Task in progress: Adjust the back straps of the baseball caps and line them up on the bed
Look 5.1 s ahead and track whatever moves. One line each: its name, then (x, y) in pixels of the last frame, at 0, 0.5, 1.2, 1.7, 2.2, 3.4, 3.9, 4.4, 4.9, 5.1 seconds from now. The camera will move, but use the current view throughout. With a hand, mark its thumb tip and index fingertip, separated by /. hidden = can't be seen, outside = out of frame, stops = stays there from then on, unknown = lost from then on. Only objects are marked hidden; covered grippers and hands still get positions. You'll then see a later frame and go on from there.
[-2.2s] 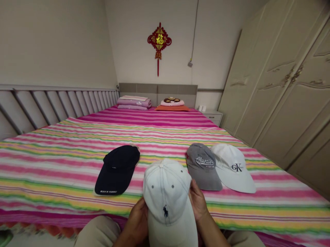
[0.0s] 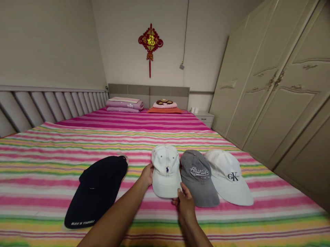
dark navy baseball cap: (97, 189) (97, 189) (97, 189) (97, 189) (97, 189) (97, 189) (74, 192) (74, 192) (78, 185) (85, 179)
left hand: (158, 164)/(159, 163) (154, 170)/(153, 169) (160, 201)/(157, 182) (148, 230)/(150, 207) (82, 238)/(83, 233) (61, 227)/(61, 232) (51, 232)/(51, 232) (54, 230)/(44, 233) (53, 213)/(47, 213) (63, 204)/(60, 194)
right hand: (177, 187)/(180, 182) (177, 188)/(181, 184) (173, 209)/(174, 198) (167, 233)/(163, 226) outside outside outside outside outside outside

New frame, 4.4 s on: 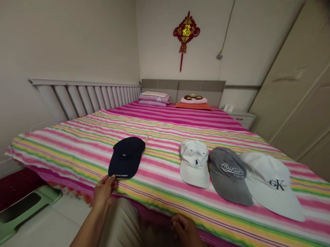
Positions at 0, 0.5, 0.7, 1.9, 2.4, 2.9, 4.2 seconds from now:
dark navy baseball cap: (127, 156) (129, 153) (135, 149) (179, 202) (179, 208) (184, 222) (177, 233)
left hand: (116, 177)/(112, 176) (116, 166)/(113, 165) (123, 162)/(121, 155) (146, 193)/(147, 187) unknown
right hand: (173, 220)/(172, 226) (174, 217)/(174, 223) (175, 217)/(175, 223) (212, 214)/(201, 191) (215, 218)/(208, 198) unknown

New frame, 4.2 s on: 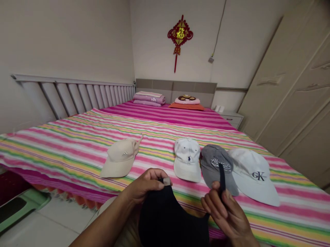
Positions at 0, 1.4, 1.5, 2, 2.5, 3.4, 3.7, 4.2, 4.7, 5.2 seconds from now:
left hand: (164, 187)/(169, 183) (171, 186)/(172, 179) (170, 187)/(172, 180) (171, 186)/(173, 180) (173, 186)/(174, 180) (172, 185)/(172, 180) (171, 184)/(171, 179) (175, 187)/(174, 179) (171, 184)/(167, 178) (175, 189)/(171, 182)
right hand: (221, 191)/(213, 188) (183, 188)/(186, 195) (183, 188)/(185, 195) (180, 187)/(184, 197) (182, 184)/(189, 196) (179, 182)/(180, 189) (177, 186)/(180, 195) (176, 189)/(182, 186) (176, 184)/(177, 193) (175, 182)/(180, 193)

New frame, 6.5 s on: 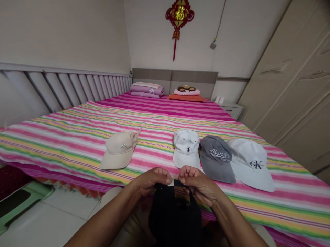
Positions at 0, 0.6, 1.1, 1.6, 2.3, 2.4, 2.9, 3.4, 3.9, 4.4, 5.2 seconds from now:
dark navy baseball cap: (174, 215) (176, 200) (175, 192) (173, 186) (172, 181) (171, 180) (170, 179) (154, 153) (160, 140) (161, 141) (160, 142)
right hand: (180, 180)/(182, 176) (199, 167)/(191, 165) unknown

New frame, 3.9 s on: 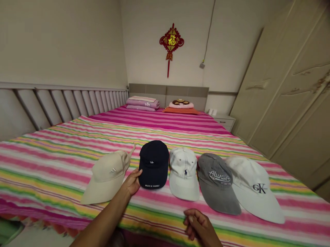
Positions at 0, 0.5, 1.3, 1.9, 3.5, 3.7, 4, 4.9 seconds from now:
beige baseball cap: (107, 176) (107, 176) (107, 176) (107, 176) (152, 205) (166, 221) (180, 230) outside
left hand: (145, 171)/(145, 166) (146, 171)/(146, 168) (146, 171)/(142, 166) (156, 181)/(140, 166) unknown
right hand: (188, 215)/(185, 214) (188, 215)/(185, 215) (188, 215)/(185, 215) (187, 216)/(185, 215) (173, 216)/(165, 192) (186, 217)/(178, 190) (201, 228)/(191, 204) outside/(206, 238)

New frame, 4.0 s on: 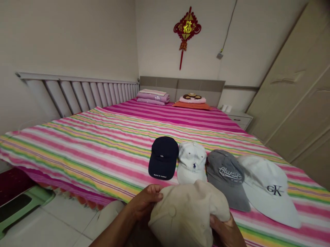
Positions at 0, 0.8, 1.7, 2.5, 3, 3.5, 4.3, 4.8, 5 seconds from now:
beige baseball cap: (187, 214) (188, 233) (178, 234) (178, 238) (176, 236) (177, 236) (178, 238) stops
left hand: (162, 195)/(167, 193) (172, 192)/(172, 190) (177, 187)/(176, 178) (182, 200)/(178, 188) (179, 192)/(179, 182) (177, 188)/(179, 182) (181, 194)/(180, 184) (184, 196)/(184, 185) (185, 197)/(184, 185)
right hand: (209, 215)/(199, 194) (226, 235)/(213, 225) (219, 191)/(210, 193) (198, 190)/(197, 197) (196, 189)/(193, 196) (196, 195)/(196, 204) (189, 192)/(191, 201) stops

